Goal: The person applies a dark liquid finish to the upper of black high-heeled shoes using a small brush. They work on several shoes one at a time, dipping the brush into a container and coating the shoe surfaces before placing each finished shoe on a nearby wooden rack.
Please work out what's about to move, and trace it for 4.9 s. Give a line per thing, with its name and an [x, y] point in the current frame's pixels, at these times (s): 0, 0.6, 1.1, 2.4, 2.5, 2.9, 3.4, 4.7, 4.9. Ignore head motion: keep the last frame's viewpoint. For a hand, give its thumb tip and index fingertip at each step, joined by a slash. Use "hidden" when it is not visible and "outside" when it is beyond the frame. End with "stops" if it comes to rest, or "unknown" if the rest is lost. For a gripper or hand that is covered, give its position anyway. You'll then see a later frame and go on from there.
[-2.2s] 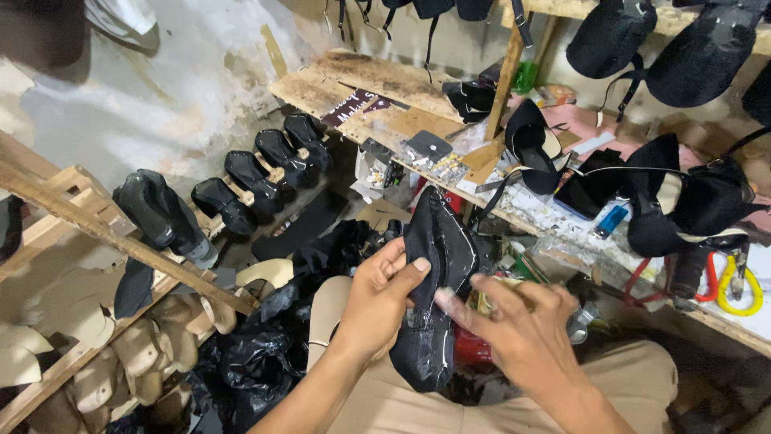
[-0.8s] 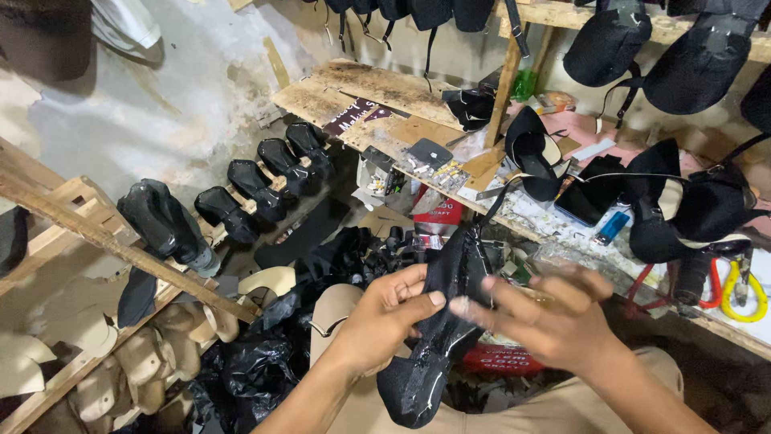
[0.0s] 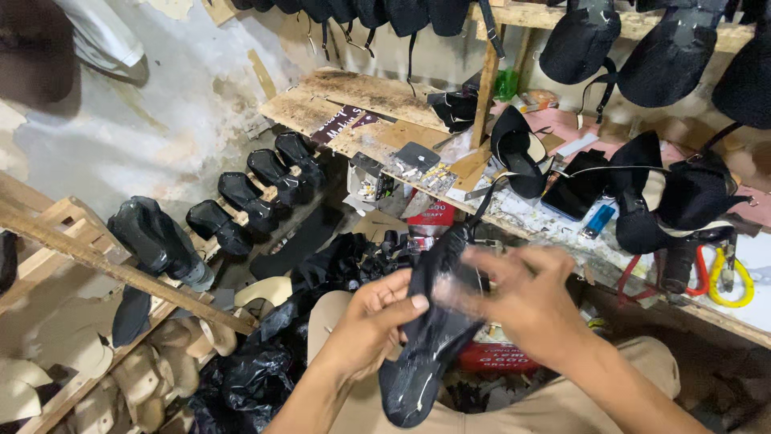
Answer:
black high-heeled shoe with ankle strap: [434, 323] [420, 286] [412, 262] [319, 149] [311, 133] [306, 153] [301, 143] [281, 44] [293, 44]
left hand: [425, 301]/[441, 276] [397, 262]/[402, 239] [388, 262]/[390, 226] [299, 136]/[301, 128] [294, 124]/[279, 115] [297, 192]/[279, 189] [296, 174]/[300, 174] [258, 32]/[268, 34] [269, 32]/[278, 32]
right hand: [495, 289]/[443, 294] [502, 348]/[439, 326] [498, 330]/[430, 321] [323, 193]/[362, 131] [325, 178]/[363, 134] [304, 171]/[341, 135] [302, 162]/[337, 132] [337, 173]/[359, 152] [343, 186]/[362, 165]

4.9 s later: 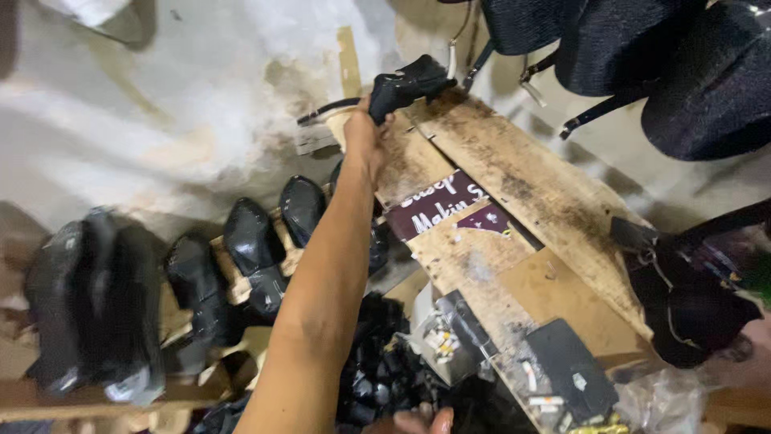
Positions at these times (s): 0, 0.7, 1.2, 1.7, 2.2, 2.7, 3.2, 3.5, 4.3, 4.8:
black high-heeled shoe with ankle strap: [407, 87] [400, 104] [395, 97] [393, 99] [376, 126] stops
left hand: [367, 54]/[387, 57] [367, 114]/[347, 76] [390, 104]/[367, 94] [391, 116]/[342, 80] [404, 365]/[396, 317] outside unknown
right hand: [394, 388]/[442, 358] [387, 392]/[434, 363] [389, 392]/[437, 364] [385, 388]/[433, 359] outside/[442, 425] unknown

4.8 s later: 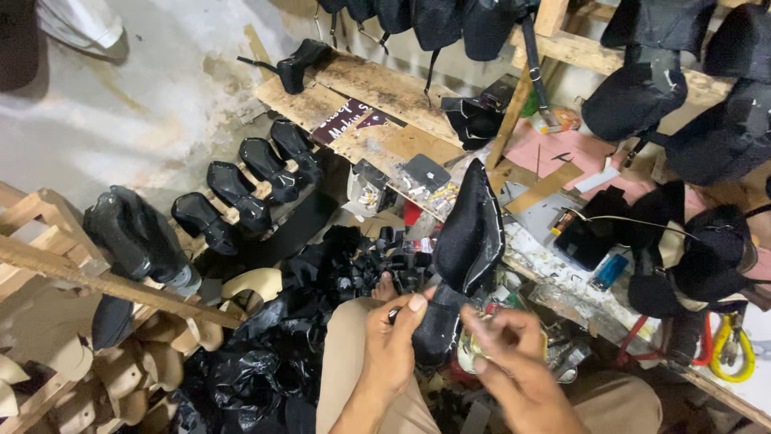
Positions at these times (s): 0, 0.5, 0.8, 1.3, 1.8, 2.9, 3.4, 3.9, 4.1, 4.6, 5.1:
black high-heeled shoe with ankle strap: [459, 265] [473, 268] [482, 278] [457, 313] [423, 316] [429, 342] [422, 350] [409, 369] [410, 364] [438, 365] [443, 350]
left hand: [422, 302]/[436, 297] [433, 299]/[450, 296] [433, 295]/[456, 297] [414, 275]/[434, 278] [349, 303]/[378, 265] [426, 266]/[427, 306] [434, 264]/[445, 291] [422, 280]/[434, 296] [424, 283]/[435, 297] [455, 277]/[467, 299] [449, 266]/[453, 295]
right hand: [479, 367]/[469, 323] [493, 350]/[460, 319] [505, 350]/[464, 338] [502, 374]/[484, 363] [436, 372]/[452, 310] [491, 330]/[461, 305] [489, 341]/[455, 313] [499, 365]/[517, 355] [518, 344]/[521, 358] [503, 361]/[465, 332] [499, 370]/[460, 361]

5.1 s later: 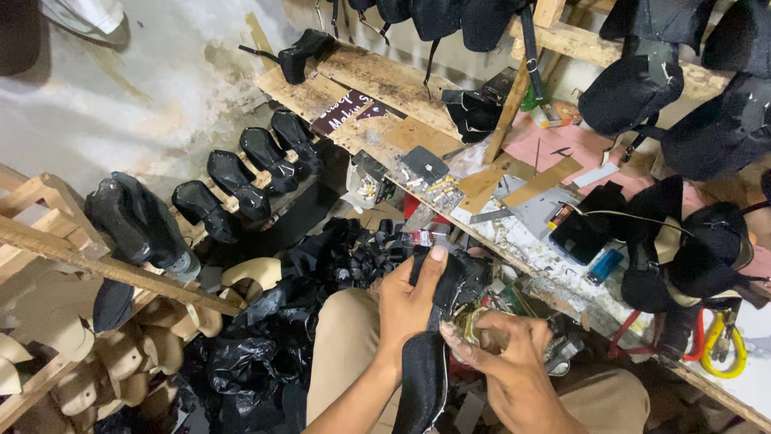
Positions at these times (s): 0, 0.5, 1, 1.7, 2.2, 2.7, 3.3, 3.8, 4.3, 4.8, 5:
black high-heeled shoe with ankle strap: [434, 338] [431, 342] [426, 347] [437, 326] [461, 280] [426, 287] [415, 310] [450, 308] [448, 310] [446, 312] [440, 312]
left hand: [440, 253]/[444, 282] [444, 259]/[456, 289] [450, 263]/[464, 282] [412, 243]/[435, 265] [438, 292]/[440, 280] [414, 290]/[427, 292] [384, 291]/[422, 293] [424, 305]/[449, 285] [425, 302]/[451, 286] [428, 289]/[457, 283] [426, 286]/[451, 275]
right hand: [488, 358]/[449, 347] [498, 347]/[469, 307] [486, 355]/[443, 348] [476, 353]/[498, 294] [459, 345]/[488, 286] [455, 344]/[457, 302] [498, 342]/[519, 342] [494, 342]/[470, 300] [474, 345]/[451, 336] [475, 341]/[456, 327] [480, 358]/[452, 337]

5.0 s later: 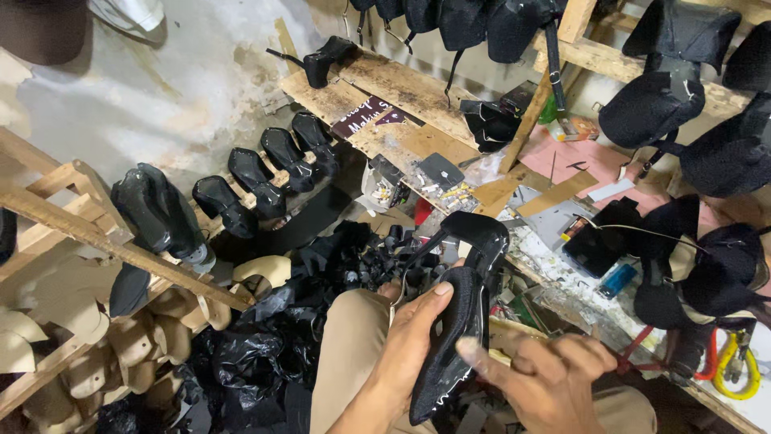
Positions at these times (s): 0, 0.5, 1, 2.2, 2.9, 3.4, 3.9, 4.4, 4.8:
black high-heeled shoe with ankle strap: [458, 316] [455, 322] [454, 322] [449, 297] [455, 307] [457, 308] [455, 299] [478, 277] [451, 298]
left hand: [445, 289]/[469, 280] [447, 290]/[469, 304] [442, 281]/[466, 293] [437, 268]/[438, 286] [456, 275]/[459, 296] [456, 271]/[463, 283] [439, 260]/[460, 261] [478, 299]/[463, 241] [439, 287]/[448, 279]
right hand: [496, 364]/[470, 342] [496, 363]/[459, 340] [517, 337]/[478, 312] [526, 344]/[513, 326] [510, 341]/[474, 315] [469, 383]/[443, 375] [450, 376]/[474, 335] [488, 297]/[560, 235] [481, 322]/[519, 256]

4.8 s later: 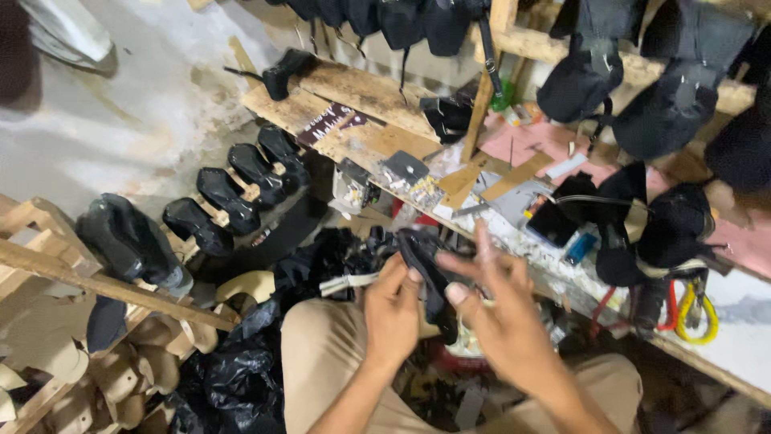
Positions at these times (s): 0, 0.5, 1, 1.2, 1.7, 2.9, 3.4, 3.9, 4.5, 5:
black high-heeled shoe with ankle strap: [428, 277] [420, 286] [443, 301] [441, 300] [450, 314] [437, 329] [433, 305] [442, 282] [425, 318] [397, 324]
left hand: [416, 269]/[424, 261] [399, 288]/[407, 293] [416, 307]/[431, 286] [412, 311]/[428, 287] [428, 309]/[438, 310] [440, 281]/[450, 297] [422, 247]/[425, 269] [427, 273]/[442, 261] [405, 281]/[429, 279] [382, 298]/[405, 302]
right hand: [457, 296]/[485, 228] [489, 337]/[514, 334] [473, 346]/[461, 307] [476, 338]/[455, 295] [508, 308]/[469, 283] [490, 318]/[456, 311] [433, 322]/[486, 233] [438, 305]/[475, 229] [480, 287]/[457, 265] [483, 337]/[501, 326]

